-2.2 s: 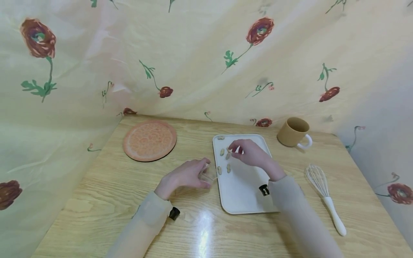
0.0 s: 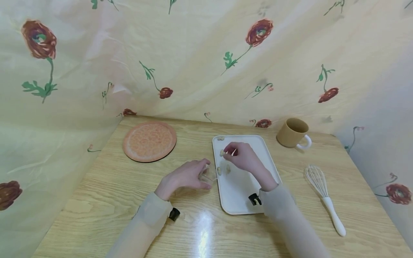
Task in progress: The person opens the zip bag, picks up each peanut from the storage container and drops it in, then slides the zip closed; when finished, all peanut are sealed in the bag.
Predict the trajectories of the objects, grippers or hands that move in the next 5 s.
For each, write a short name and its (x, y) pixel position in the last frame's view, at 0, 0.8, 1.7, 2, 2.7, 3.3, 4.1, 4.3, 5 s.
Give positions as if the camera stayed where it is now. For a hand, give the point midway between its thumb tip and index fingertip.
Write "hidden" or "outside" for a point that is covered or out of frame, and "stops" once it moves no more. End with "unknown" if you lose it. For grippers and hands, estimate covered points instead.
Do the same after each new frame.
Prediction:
peanut in shell: (224, 153) (215, 169) (214, 171) hidden hidden hidden hidden hidden hidden
peanut in shell: (228, 169) (228, 169) (228, 169) (228, 169) (228, 169) (228, 169) (228, 168) (227, 167) (219, 166)
right hand: (231, 154) (222, 169) (221, 169) (222, 169) (234, 162) (234, 169) (234, 169) (233, 168) (224, 169)

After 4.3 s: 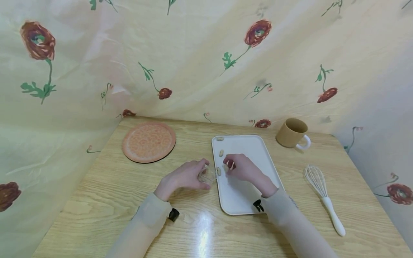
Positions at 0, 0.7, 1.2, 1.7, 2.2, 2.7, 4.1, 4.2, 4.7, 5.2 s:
peanut in shell: (226, 167) (218, 167) (215, 169) (214, 168) hidden hidden hidden hidden hidden hidden
right hand: (233, 168) (224, 169) (222, 170) (222, 169) (222, 170) (225, 167) (225, 172) (226, 172) (228, 168) (226, 167)

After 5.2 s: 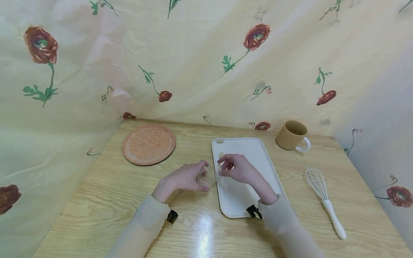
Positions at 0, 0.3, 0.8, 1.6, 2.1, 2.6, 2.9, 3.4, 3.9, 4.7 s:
right hand: (225, 169) (222, 172) (220, 175) (221, 175) (229, 167) (236, 155) (234, 157) (232, 161) (233, 161) (229, 162)

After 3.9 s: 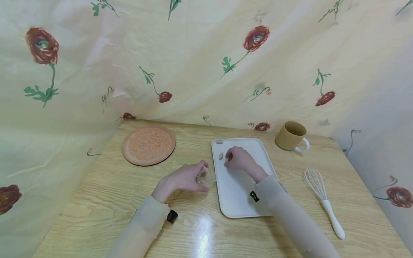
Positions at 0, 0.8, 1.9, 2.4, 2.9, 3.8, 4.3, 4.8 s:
peanut in shell: (226, 161) (223, 161) (213, 174) (212, 175) hidden hidden hidden hidden
right hand: (233, 161) (229, 162) (219, 176) (219, 177) (220, 176) (228, 154) (226, 156) (226, 157)

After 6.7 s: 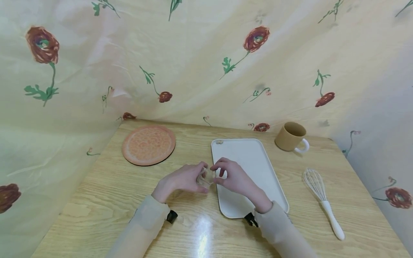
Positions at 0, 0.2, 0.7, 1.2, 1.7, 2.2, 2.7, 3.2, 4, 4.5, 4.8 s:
peanut in shell: (219, 142) (219, 142) (219, 142) (219, 142) (219, 142) (219, 142) (219, 142) (219, 143) (218, 144) (213, 167) (211, 174)
right hand: (219, 176) (219, 176) (219, 177) (219, 176) (226, 155) (228, 143) (226, 144) (224, 144) (225, 146) (220, 167) (220, 176)

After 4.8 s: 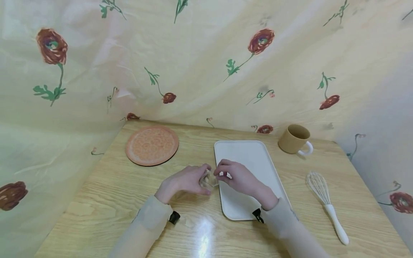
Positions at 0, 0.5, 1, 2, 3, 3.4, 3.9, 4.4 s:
left hand: (218, 181) (218, 181) (218, 181) (219, 174) (216, 170) (213, 165) (216, 164) (216, 163)
right hand: (223, 178) (222, 181) (222, 182) (217, 179) (220, 174) (223, 170) (222, 163) (219, 163)

